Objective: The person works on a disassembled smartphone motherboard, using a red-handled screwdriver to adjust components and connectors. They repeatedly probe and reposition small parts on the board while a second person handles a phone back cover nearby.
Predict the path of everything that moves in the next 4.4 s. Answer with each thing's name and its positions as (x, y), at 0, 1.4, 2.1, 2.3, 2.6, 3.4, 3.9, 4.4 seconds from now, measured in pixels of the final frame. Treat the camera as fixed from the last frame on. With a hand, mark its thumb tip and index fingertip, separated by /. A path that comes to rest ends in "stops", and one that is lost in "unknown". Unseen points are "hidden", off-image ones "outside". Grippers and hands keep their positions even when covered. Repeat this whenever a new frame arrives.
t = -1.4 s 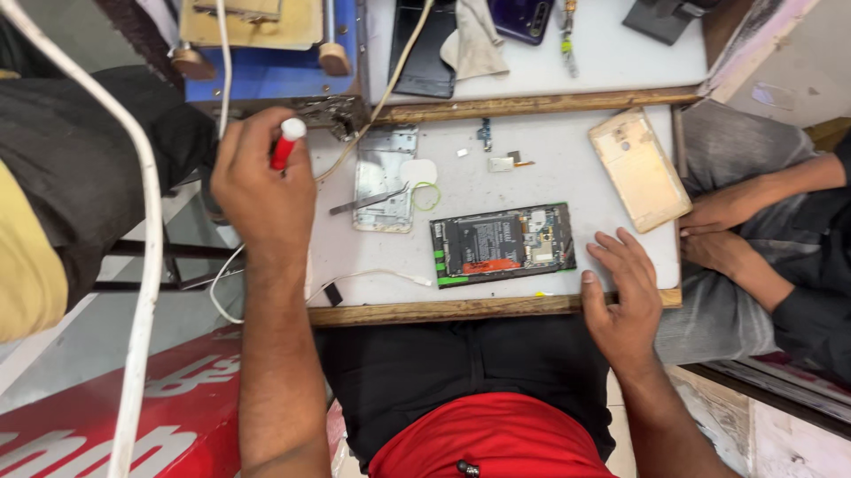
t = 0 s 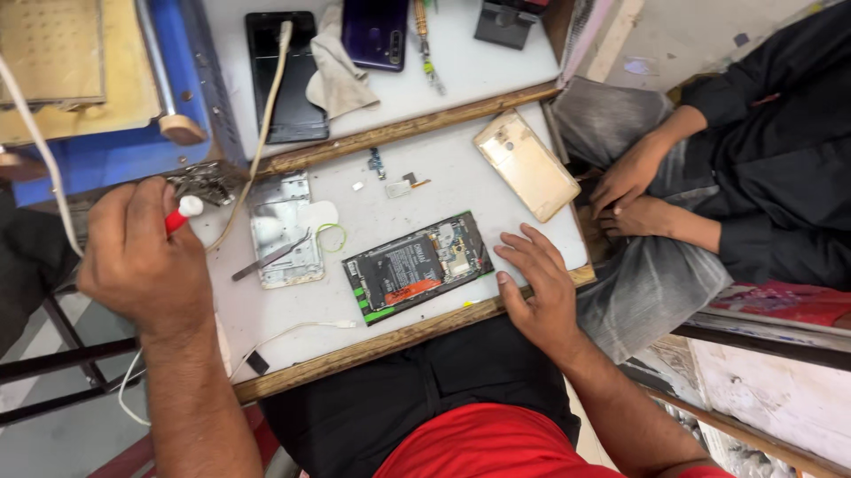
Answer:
red screwdriver with white cap: (179, 216) (167, 206) (162, 204) (186, 214) (198, 193) (205, 191) (331, 251) (323, 195)
left hand: (170, 190)/(158, 180) (185, 184)/(167, 183) (181, 175)/(151, 171) (194, 179)/(171, 174) (207, 175)/(188, 168) (205, 173)/(189, 168) (338, 249)/(329, 237) (342, 204)/(334, 183)

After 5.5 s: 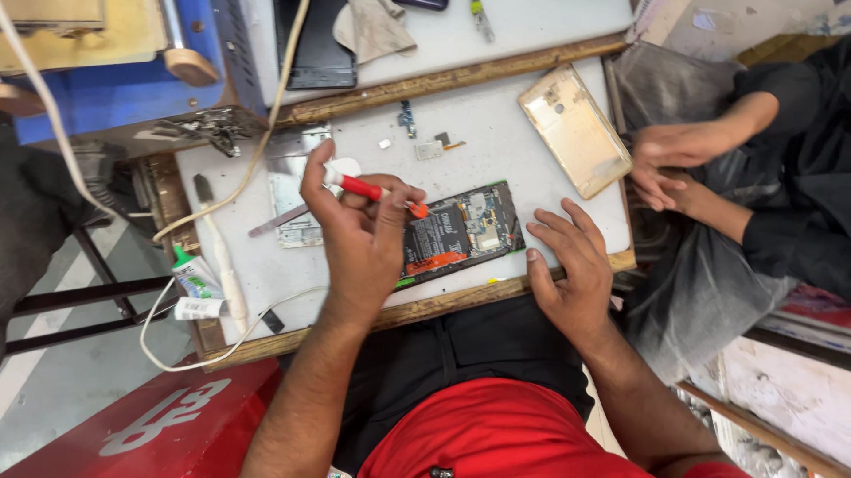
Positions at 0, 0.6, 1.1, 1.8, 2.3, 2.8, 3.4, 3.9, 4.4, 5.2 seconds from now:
red screwdriver with white cap: (362, 189) (447, 219) (467, 248) (498, 270) (428, 262) (443, 258) (477, 263) (472, 263) (480, 262) (493, 260)
left hand: (400, 191)/(337, 144) (483, 227)/(436, 177) (495, 256)/(457, 216) (511, 278)/(490, 270) (452, 264)/(418, 245) (464, 260)/(441, 239) (483, 280)/(505, 266) (472, 280)/(498, 264) (494, 282)/(519, 262) (500, 277)/(524, 271)
right hand: (535, 252)/(534, 228) (506, 257)/(511, 233) (500, 258)/(504, 250) (498, 270)/(503, 252) (508, 252)/(505, 231) (510, 253)/(501, 231) (507, 259)/(496, 241) (545, 258)/(531, 242) (534, 257)/(522, 241) (513, 263)/(506, 243)

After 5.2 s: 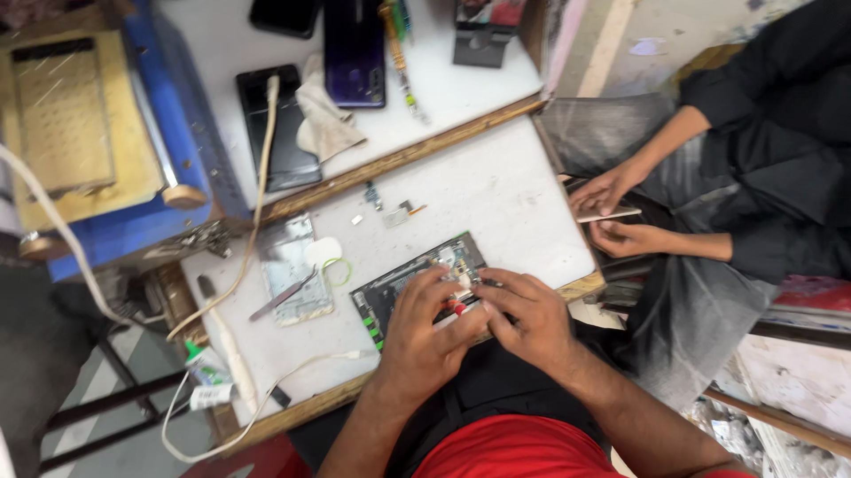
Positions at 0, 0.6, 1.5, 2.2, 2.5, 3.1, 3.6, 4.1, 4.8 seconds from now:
red screwdriver with white cap: (457, 307) (458, 300) (342, 334) (239, 422) (188, 435) (154, 322) (149, 289) (167, 293) (193, 270)
left hand: (469, 321)/(485, 312) (472, 321)/(485, 310) (363, 339)/(311, 309) (250, 424)/(236, 391) (206, 430)/(192, 419) (173, 293)/(160, 290) (182, 263)/(150, 265) (172, 265)/(151, 260) (212, 249)/(179, 246)
right hand: (486, 304)/(475, 287) (485, 307)/(473, 289) (489, 298)/(478, 276) (499, 283)/(488, 273) (496, 268)/(487, 258) (500, 261)/(493, 252) stops

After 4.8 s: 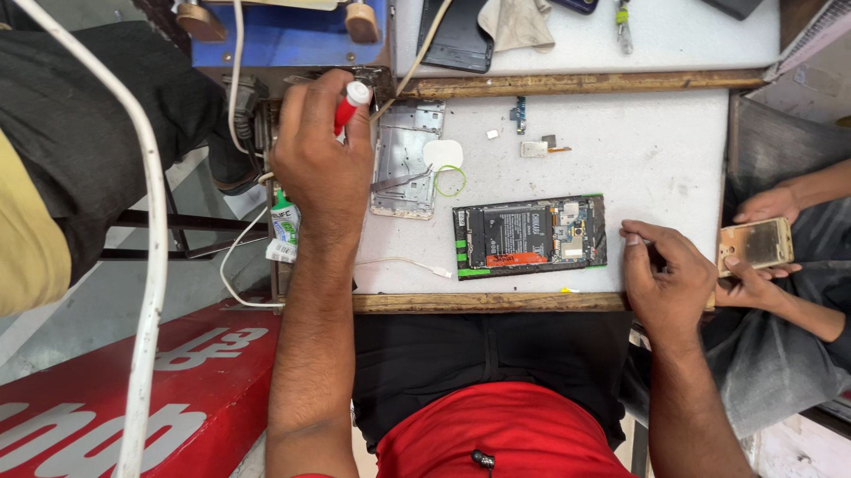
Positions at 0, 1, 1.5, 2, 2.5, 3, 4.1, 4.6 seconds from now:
red screwdriver with white cap: (346, 110) (352, 142) (339, 138) (348, 105) (337, 109) (492, 143) (397, 129) (486, 153)
left hand: (370, 97)/(346, 77) (357, 110)/(349, 83) (356, 108)/(341, 97) (364, 85)/(351, 59) (357, 88)/(353, 70) (488, 160)/(493, 125) (408, 146)/(402, 103) (466, 159)/(465, 152)
right hand: (633, 235)/(630, 221) (666, 260)/(667, 227) (698, 274)/(676, 259) (650, 255)/(639, 241) (654, 255)/(645, 242) (647, 257)/(639, 244) (639, 255)/(634, 240) (636, 251)/(631, 239)

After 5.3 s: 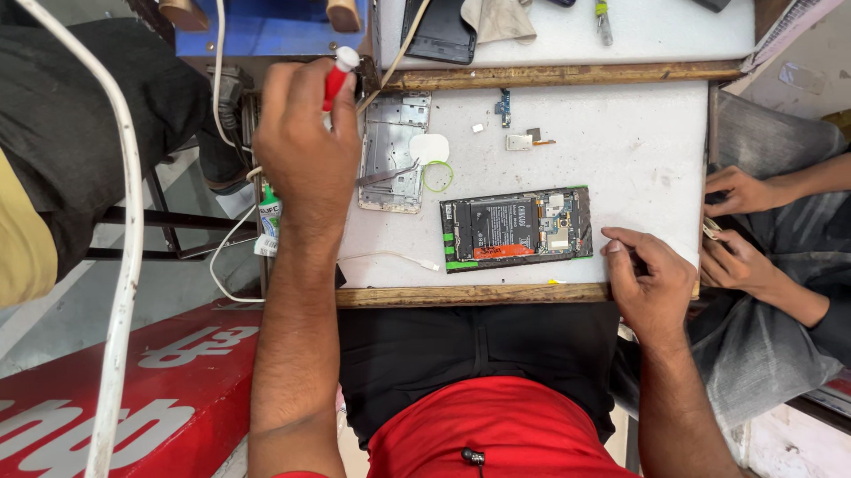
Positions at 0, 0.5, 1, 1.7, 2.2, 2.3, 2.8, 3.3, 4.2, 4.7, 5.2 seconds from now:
red screwdriver with white cap: (335, 81) (312, 89) (333, 82) (284, 105) (327, 103) (334, 102) (270, 93) (298, 90) (284, 92) (284, 101) (293, 97)
left hand: (353, 80)/(332, 69) (327, 84)/(314, 66) (346, 75)/(330, 60) (307, 83)/(296, 79) (341, 91)/(325, 74) (341, 93)/(325, 70) (287, 74)/(278, 70) (323, 79)/(306, 83) (298, 70)/(285, 56) (303, 81)/(284, 69) (311, 84)/(293, 70)

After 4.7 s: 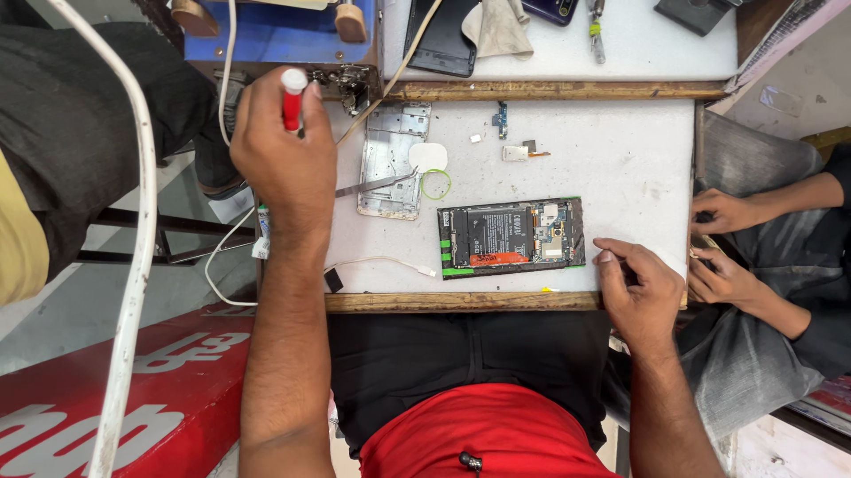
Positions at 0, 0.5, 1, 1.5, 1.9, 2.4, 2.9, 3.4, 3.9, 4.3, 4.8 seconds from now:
red screwdriver with white cap: (293, 105) (301, 101) (307, 104) (323, 124) (322, 115) (304, 102) (355, 153) (375, 148) (322, 153) (428, 208) (448, 236)
clump of metal screwdriver bits: (351, 89) (351, 89) (351, 89) (351, 89) (351, 89) (366, 78) (394, 161) (417, 142) (377, 155) (525, 218) (540, 251)
metal tweezers: (372, 185) (372, 185) (372, 185) (372, 185) (372, 185) (372, 185) (405, 160) (400, 166) (393, 173) (388, 178) (388, 178)
left hand: (312, 86)/(295, 73) (319, 89)/(302, 75) (318, 88)/(306, 73) (338, 113)/(324, 99) (350, 111)/(343, 113) (333, 81)/(317, 89) (376, 153)/(360, 132) (392, 154)/(378, 120) (379, 158)/(358, 151) (475, 209)/(470, 214) (478, 232)/(486, 247)
right hand: (605, 252)/(601, 239) (606, 253)/(602, 240) (604, 251)/(600, 239) (606, 252)/(600, 239) (603, 250)/(598, 238) (610, 254)/(604, 239) (604, 254)/(598, 239) (607, 257)/(602, 243) (614, 256)/(608, 241) (527, 253)/(536, 222) (504, 258)/(524, 234)

